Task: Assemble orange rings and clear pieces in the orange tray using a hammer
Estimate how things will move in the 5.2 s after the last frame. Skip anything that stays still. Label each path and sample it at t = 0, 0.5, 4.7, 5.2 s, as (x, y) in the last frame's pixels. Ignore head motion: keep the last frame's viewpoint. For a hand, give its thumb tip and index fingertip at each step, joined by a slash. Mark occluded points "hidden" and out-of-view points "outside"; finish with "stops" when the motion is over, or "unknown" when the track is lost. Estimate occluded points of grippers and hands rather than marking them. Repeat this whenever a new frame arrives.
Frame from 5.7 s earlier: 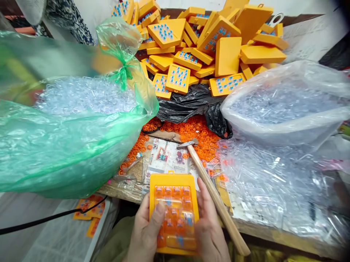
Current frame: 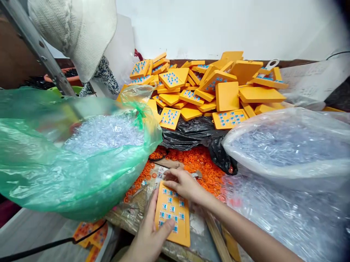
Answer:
orange tray with blue pegs: (173, 214) (174, 213) hidden (189, 218)
left hand: (170, 216)/(157, 189) (168, 196)/(160, 176) outside outside

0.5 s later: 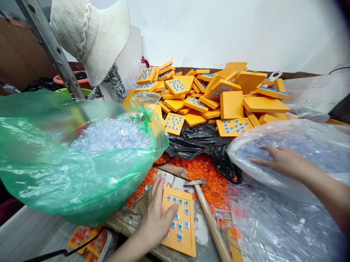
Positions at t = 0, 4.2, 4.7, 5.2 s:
orange tray with blue pegs: (178, 221) hidden (194, 227) (194, 227)
left hand: (173, 203)/(164, 181) outside outside outside

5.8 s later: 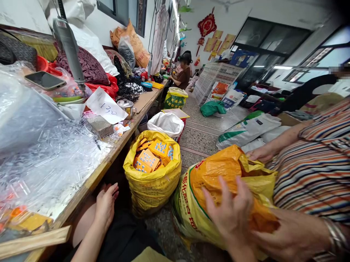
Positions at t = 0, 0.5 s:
left hand: (117, 183)/(110, 183) (141, 191)/(140, 185)
right hand: (207, 185)/(220, 172) (243, 196)/(246, 202)

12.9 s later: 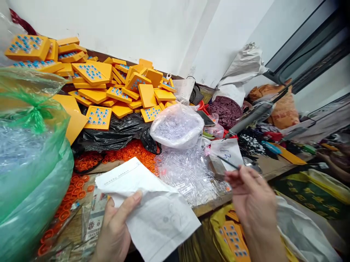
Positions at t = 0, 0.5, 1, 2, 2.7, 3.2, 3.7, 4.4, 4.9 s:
white paper sheet marked 130: (150, 207) (174, 221) (179, 209) (178, 210) (164, 228) (130, 247) (124, 206) (106, 233) (86, 240)
black ballpoint pen: (231, 164) hidden hidden (223, 225) (205, 219) (177, 216) (182, 198) (142, 218) (123, 217)
left hand: (139, 188)/(129, 175) (161, 230)/(172, 227) (183, 239)/(187, 211) (165, 204)/(161, 191) (152, 213)/(146, 201) (136, 212)/(135, 186) (129, 237)/(131, 220) outside/(117, 251) outside/(99, 257)
right hand: (240, 167)/(239, 167) (167, 226)/(164, 209) (178, 223)/(167, 230) (192, 223)/(195, 197) (182, 208)/(180, 218) (154, 220)/(151, 207) (161, 195)/(161, 193) (117, 207)/(129, 216) (104, 205)/(111, 212)

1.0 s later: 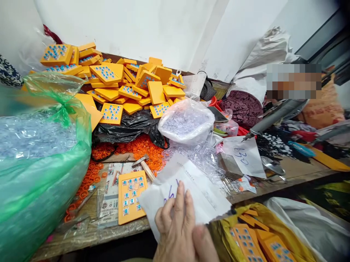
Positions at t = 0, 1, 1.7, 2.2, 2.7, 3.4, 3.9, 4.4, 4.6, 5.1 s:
white paper sheet marked 130: (183, 198) (183, 198) (168, 212) (137, 225) (133, 192) (117, 213) (100, 216) stops
black ballpoint pen: hidden (228, 217) (209, 209) (182, 205) (187, 187) (147, 201) (131, 199) (127, 203) stops
left hand: (187, 226)/(191, 197) (169, 189)/(166, 180) (157, 196)/(152, 187) (142, 195)/(143, 174) (137, 218)/(139, 205) (116, 244)/(126, 230) (93, 247)/(111, 231) (105, 251)/(113, 228) (103, 255)/(113, 229) (105, 254)/(114, 228)
right hand: (182, 210)/(172, 217) (196, 211)/(201, 189) (187, 197)/(185, 207) (159, 205)/(157, 195) (166, 183)/(167, 182) (126, 190)/(137, 199) (115, 188)/(121, 194) (109, 196)/(120, 206) (108, 197)/(118, 208) (110, 194)/(120, 207)

